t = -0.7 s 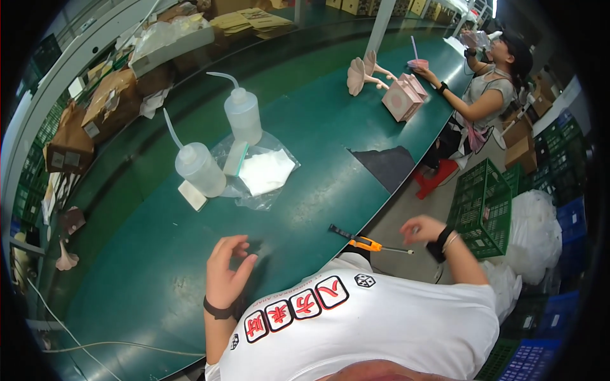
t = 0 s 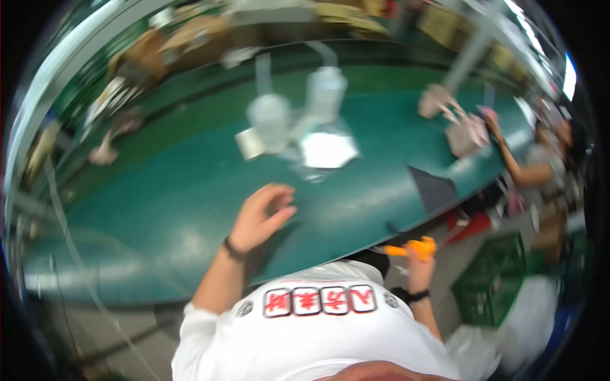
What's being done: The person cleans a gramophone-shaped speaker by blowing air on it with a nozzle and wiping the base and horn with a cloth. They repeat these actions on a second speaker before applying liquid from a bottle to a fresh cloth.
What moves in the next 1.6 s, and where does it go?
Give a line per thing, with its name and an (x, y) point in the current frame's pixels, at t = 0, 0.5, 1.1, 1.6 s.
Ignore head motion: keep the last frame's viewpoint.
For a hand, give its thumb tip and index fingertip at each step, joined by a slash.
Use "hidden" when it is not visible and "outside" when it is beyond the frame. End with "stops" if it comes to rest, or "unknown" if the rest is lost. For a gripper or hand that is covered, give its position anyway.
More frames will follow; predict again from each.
orange air blow gun: (417, 249) (489, 214) (438, 206) (388, 200)
pink gramophone-shaped speaker: (118, 131) (118, 131) (135, 122) (132, 131)
left hand: (290, 212)/(292, 194) (159, 126)/(163, 128) (161, 99)/(149, 112) (129, 133)/(134, 128)
right hand: (412, 249)/(412, 244) (482, 217)/(464, 205) (421, 211)/(422, 203) (385, 212)/(381, 209)

